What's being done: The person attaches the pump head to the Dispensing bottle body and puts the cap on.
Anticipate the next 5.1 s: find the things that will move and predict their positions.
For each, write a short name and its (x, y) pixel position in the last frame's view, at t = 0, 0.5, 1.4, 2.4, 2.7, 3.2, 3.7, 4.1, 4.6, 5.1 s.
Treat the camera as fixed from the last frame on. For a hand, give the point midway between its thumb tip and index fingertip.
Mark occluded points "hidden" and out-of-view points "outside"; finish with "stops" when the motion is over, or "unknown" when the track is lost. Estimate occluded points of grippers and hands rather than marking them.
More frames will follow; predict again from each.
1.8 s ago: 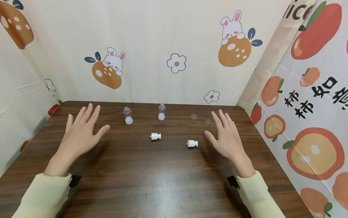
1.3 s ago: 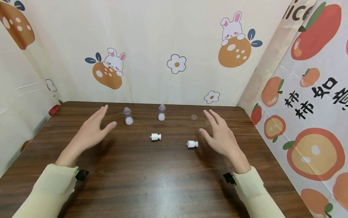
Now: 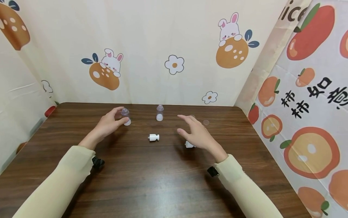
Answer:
translucent purple bottle body: (126, 117) (126, 117) (126, 117) (127, 119) (128, 119) (128, 120) (130, 121) (130, 122) (132, 122) (132, 124)
white pump head: (153, 137) (153, 137) (153, 137) (153, 137) (153, 137) (153, 137) (153, 138) (153, 139) (158, 135) (164, 132)
left hand: (125, 112) (127, 114) (127, 117) (130, 118) (130, 119) (130, 121) (131, 122) (131, 123) (133, 123) (134, 126)
right hand: (177, 123) (174, 122) (168, 124) (157, 130) (154, 131) (153, 135) (152, 139) (151, 140) (157, 137) (162, 134)

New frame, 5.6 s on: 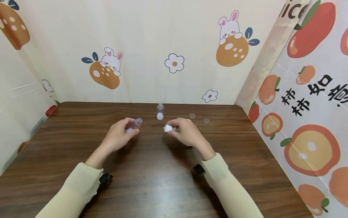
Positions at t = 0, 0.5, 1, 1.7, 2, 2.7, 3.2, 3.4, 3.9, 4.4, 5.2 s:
translucent purple bottle body: (134, 125) (140, 127) (145, 129) (147, 128) (148, 128) (150, 129) stops
white pump head: (169, 128) (170, 127) (169, 125) (169, 124) (167, 122) (166, 122) (164, 123) (164, 123) stops
left hand: (136, 127) (141, 128) (146, 129) (147, 129) (148, 129) (151, 130) (152, 130) (152, 130) (154, 131) stops
right hand: (167, 130) (169, 129) (168, 127) (166, 124) (165, 123) (164, 122) (163, 123) (163, 123) (161, 124) stops

